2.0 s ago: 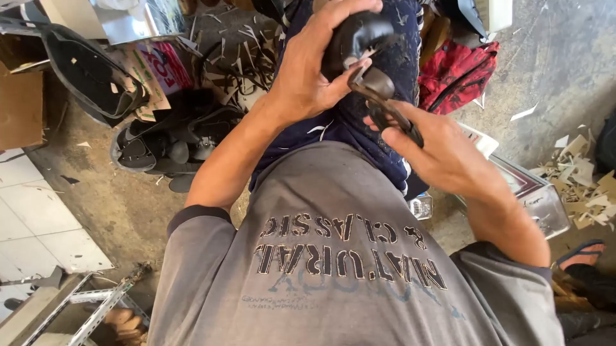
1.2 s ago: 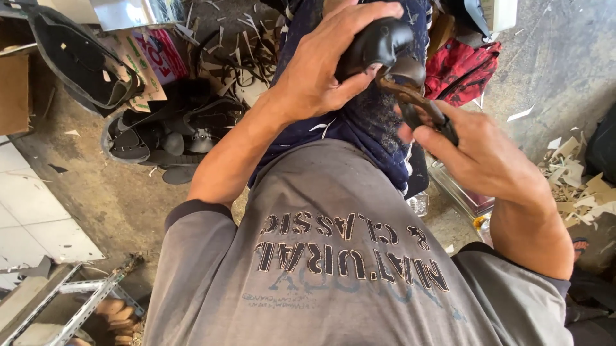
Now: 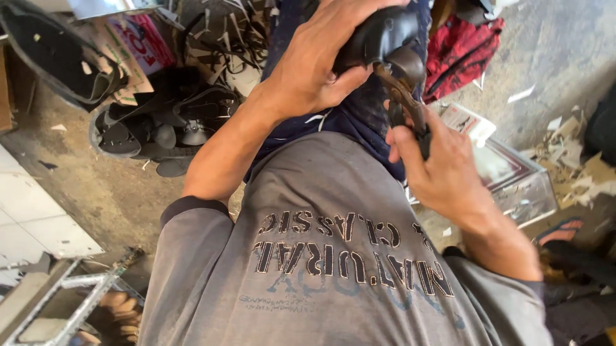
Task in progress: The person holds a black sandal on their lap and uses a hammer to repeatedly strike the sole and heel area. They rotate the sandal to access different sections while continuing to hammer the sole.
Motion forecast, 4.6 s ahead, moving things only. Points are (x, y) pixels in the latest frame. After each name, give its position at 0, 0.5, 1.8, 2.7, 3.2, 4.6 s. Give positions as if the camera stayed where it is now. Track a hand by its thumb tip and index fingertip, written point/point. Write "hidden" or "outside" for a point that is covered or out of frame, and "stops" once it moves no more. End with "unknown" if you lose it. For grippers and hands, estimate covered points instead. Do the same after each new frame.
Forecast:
black sandal on a wooden last: (377, 35) (386, 38) (394, 45) (385, 31) (376, 8) (347, 27)
metal pincers with black handles: (404, 98) (407, 98) (411, 113) (404, 104) (393, 88) (370, 96)
left hand: (375, 63)/(394, 3) (374, 57)/(404, 12) (375, 70)/(407, 34) (365, 68)/outside (358, 46)/outside (327, 21)/(325, 26)
right hand: (398, 128)/(394, 129) (400, 134)/(383, 107) (407, 146)/(395, 134) (396, 132)/(383, 144) (388, 108)/(386, 109) (372, 112)/(372, 100)

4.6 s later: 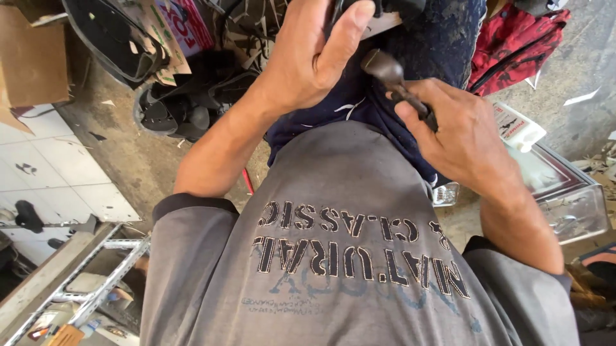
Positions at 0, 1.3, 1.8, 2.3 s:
metal pincers with black handles: (402, 88) (418, 76) (406, 88) (391, 64)
right hand: (402, 106)/(404, 93) (428, 81)/(434, 70) (412, 104)/(419, 79) (399, 80)/(404, 81)

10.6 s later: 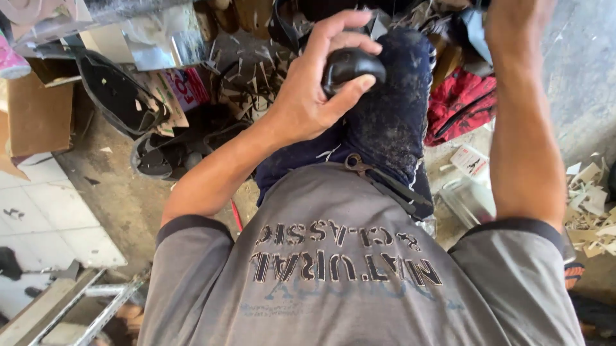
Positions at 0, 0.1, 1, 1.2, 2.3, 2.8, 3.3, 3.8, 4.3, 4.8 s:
black sandal on a wooden last: (351, 69) (359, 65) (359, 71) (357, 75) (311, 102) (312, 110) (317, 107) (310, 115) (307, 114) (322, 95)
cobbler's hammer with wooden handle: hidden hidden (474, 71) (464, 75) (346, 121) (341, 128) (338, 127) (358, 139) (346, 135) (433, 79)
left hand: (368, 81)/(362, 20) (375, 80)/(370, 13) (379, 82)/(369, 11) (374, 83)/(366, 15) (311, 107)/(286, 69) (309, 109)/(283, 77) (310, 108)/(289, 72) (307, 106)/(282, 76) (308, 108)/(280, 74) (344, 61)/(344, 48)

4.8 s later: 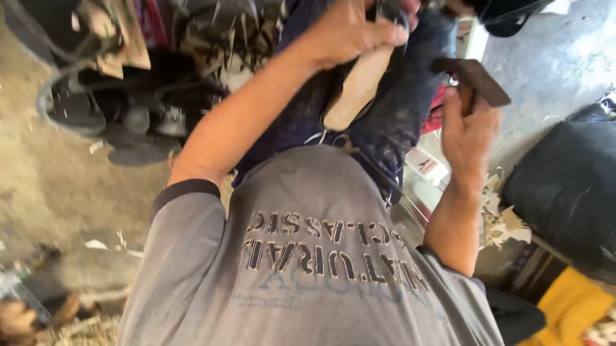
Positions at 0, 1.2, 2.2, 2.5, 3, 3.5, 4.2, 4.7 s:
black sandal on a wooden last: (366, 67) (379, 73) (373, 153) (373, 153) (362, 140) (355, 130) (393, 81) (379, 81)
cobbler's hammer with wooden handle: (470, 77) (467, 52) (434, 185) (409, 187) (416, 167) (413, 156) (483, 133) (466, 135)
left hand: (403, 36)/(407, 22) (392, 36)/(421, 8) (383, 167)/(401, 119) (382, 165)/(402, 116) (373, 156)/(380, 102) (360, 143)/(367, 86) (415, 143)/(429, 94) (382, 110)/(374, 81)
right hand: (454, 84)/(453, 68) (452, 58)/(449, 53) (428, 194)/(437, 179) (420, 172)/(413, 172) (409, 174)/(406, 159) (406, 166)/(395, 183) (470, 134)/(463, 139) (454, 135)/(448, 139)

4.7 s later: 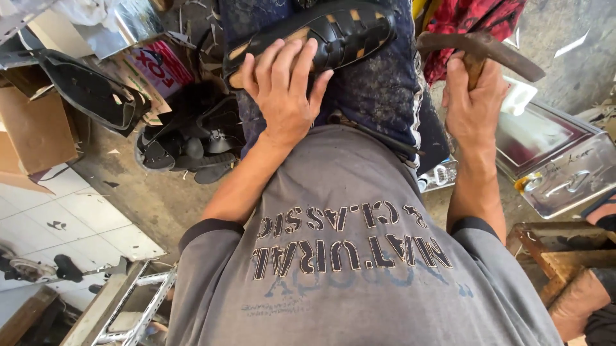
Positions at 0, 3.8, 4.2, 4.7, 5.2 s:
black sandal on a wooden last: (312, 40) (320, 29) (335, 43) (347, 35) (322, 11)
metal pincers with black handles: (373, 135) (383, 75) (373, 47) (414, 70) (368, 97)
left hand: (330, 72)/(310, 42) outside (316, 14)/(315, 24) (361, 73)/outside (331, 29)/outside
right hand: (458, 57)/(454, 64) (380, 93)/(375, 92) (388, 77)/(369, 84) (427, 99)/(416, 59) (375, 129)/(353, 99)

